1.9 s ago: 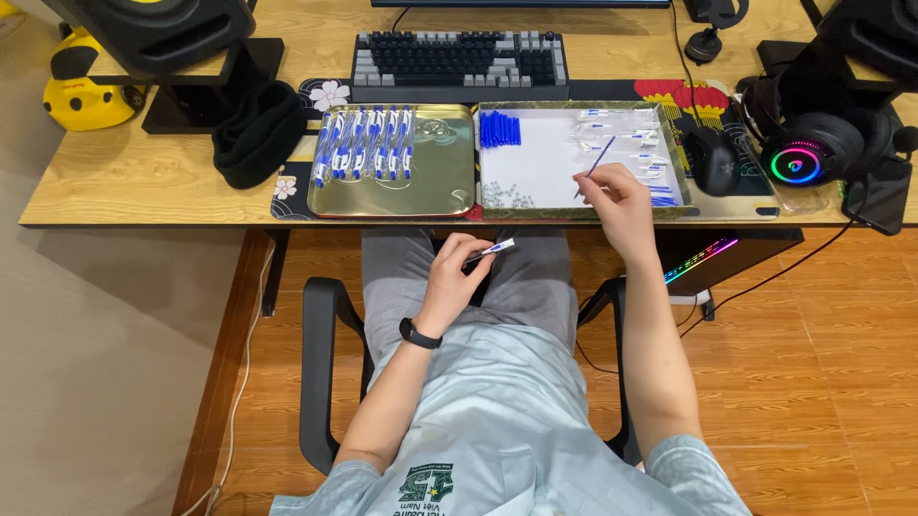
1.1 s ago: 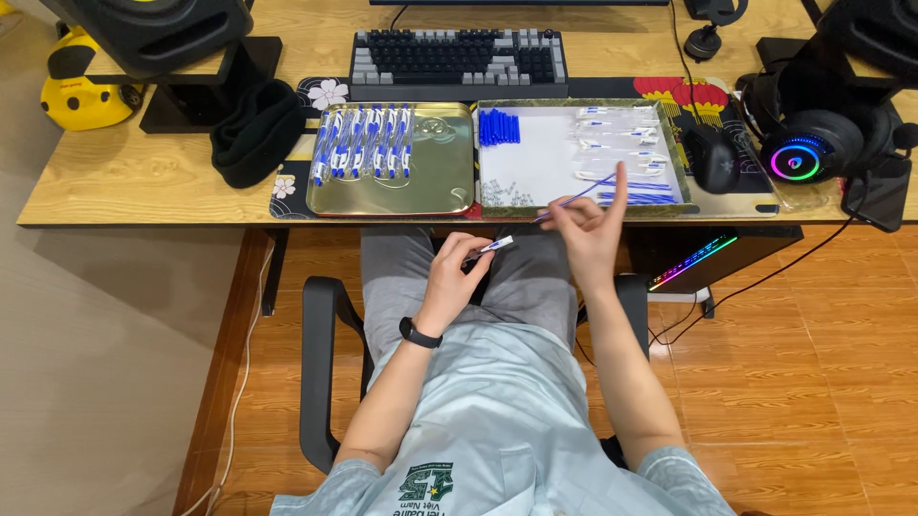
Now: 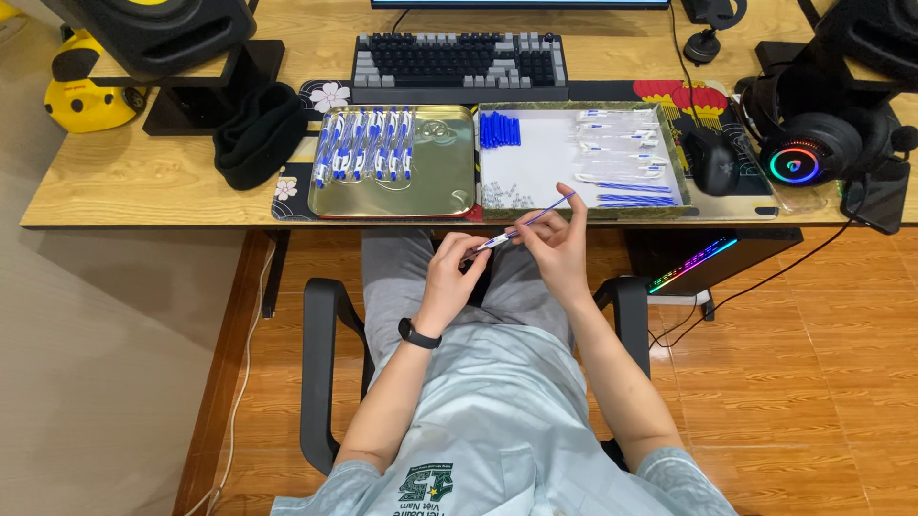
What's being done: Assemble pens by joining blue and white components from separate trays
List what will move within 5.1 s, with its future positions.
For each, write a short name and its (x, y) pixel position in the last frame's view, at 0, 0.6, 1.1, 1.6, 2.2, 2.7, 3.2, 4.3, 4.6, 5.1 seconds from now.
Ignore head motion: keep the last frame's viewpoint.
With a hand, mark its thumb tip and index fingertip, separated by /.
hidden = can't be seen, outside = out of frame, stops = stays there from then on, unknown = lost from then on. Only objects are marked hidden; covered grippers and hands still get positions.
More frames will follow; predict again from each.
clear pen barrel with white clip: (488, 245) (488, 246) (488, 244) (485, 246) (482, 244) (480, 244) (481, 243) (475, 251) (472, 257) (475, 259)
thin blue ink refill: (542, 214) (543, 211) (514, 231) hidden hidden hidden hidden hidden hidden hidden
short blue pen plunger: hidden hidden hidden hidden hidden (524, 130) hidden (518, 196) (516, 225) (502, 246)
right hand: (520, 228)/(560, 184) (521, 229)/(575, 184) (530, 220)/(533, 204) (542, 147)/(533, 145) (529, 150)/(522, 144) (533, 147)/(530, 149) (530, 163)/(531, 162) (526, 193)/(528, 183) (530, 217)/(534, 208) (512, 239)/(515, 228)

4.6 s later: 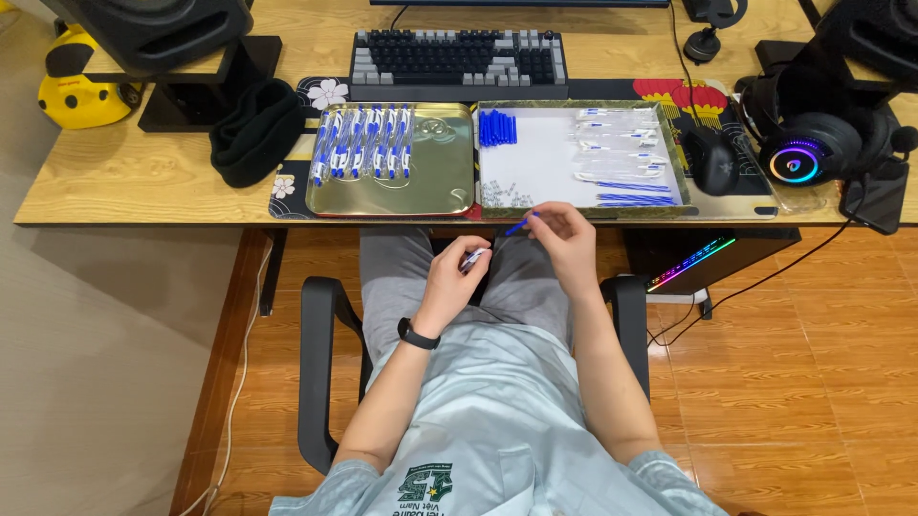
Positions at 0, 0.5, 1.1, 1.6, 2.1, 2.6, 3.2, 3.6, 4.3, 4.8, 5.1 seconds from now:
clear pen barrel with white clip: (472, 259) (475, 261) (472, 262) (476, 259) (485, 253) (491, 255) (490, 248) (498, 255) (485, 239) (492, 246) (497, 255)
short blue pen plunger: (516, 226) (502, 248) (502, 246) (496, 250) hidden hidden hidden hidden hidden hidden hidden
right hand: (531, 218)/(534, 209) (512, 241)/(515, 230) (508, 246)/(509, 236) (504, 250)/(505, 240) (506, 248)/(507, 239) (512, 250)/(507, 245) (534, 232)/(511, 233) (532, 234)/(499, 248) (551, 226)/(510, 228) (549, 228)/(503, 232) (533, 240)/(501, 249)

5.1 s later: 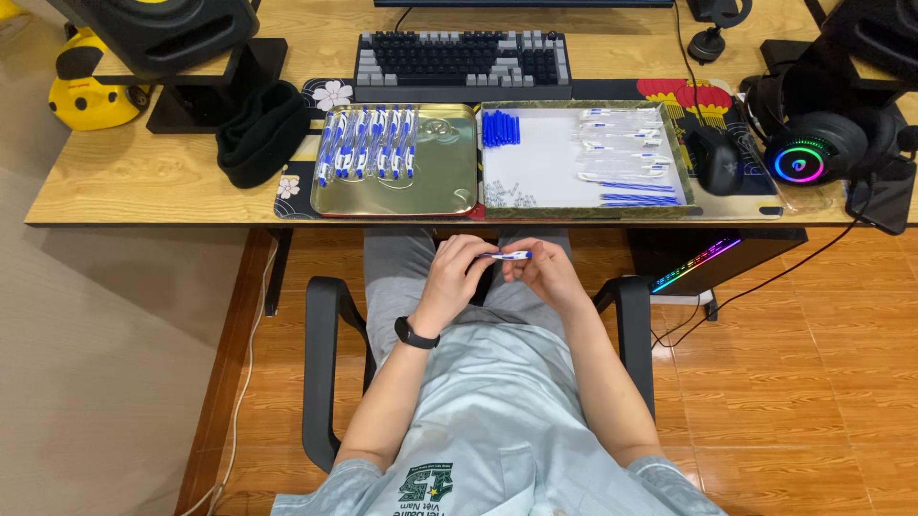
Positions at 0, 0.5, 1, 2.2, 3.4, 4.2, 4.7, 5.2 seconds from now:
clear pen barrel with white clip: (501, 255) (499, 246) (502, 249) (504, 250) (452, 155) (422, 122) (414, 118) (420, 128)
left hand: (492, 257)/(495, 250) (490, 253)/(497, 243) (491, 253)/(495, 245) (493, 257)/(500, 249) (444, 173)/(447, 167) (418, 145)/(419, 146) (414, 137)/(413, 136) (449, 165)/(450, 156)

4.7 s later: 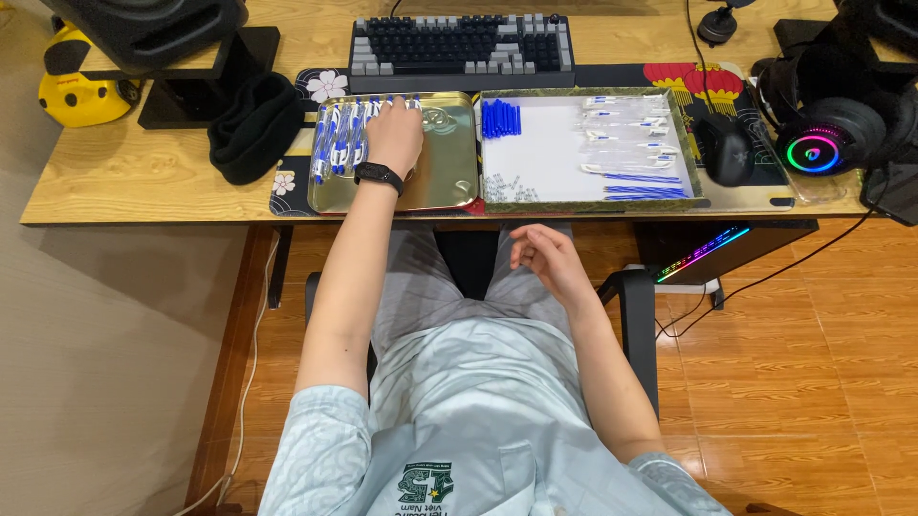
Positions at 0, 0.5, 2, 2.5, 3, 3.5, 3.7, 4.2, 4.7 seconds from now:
clear pen barrel with white clip: (624, 169) (624, 169) (624, 169) (609, 163) (557, 215) (503, 246) (503, 249) (498, 248) (495, 248)
left hand: (413, 128)/(413, 127) (451, 158)/(451, 148) (499, 262)/(505, 258) (498, 259)/(504, 255) (496, 250)/(505, 244) stops
right hand: (531, 232)/(513, 233) (535, 231)/(514, 231) (597, 173)/(594, 160) (596, 165)/(595, 154) (528, 208)/(515, 184) (502, 219)/(494, 202) (526, 164)/(522, 156) (520, 177)/(517, 170) (531, 176)/(529, 172)

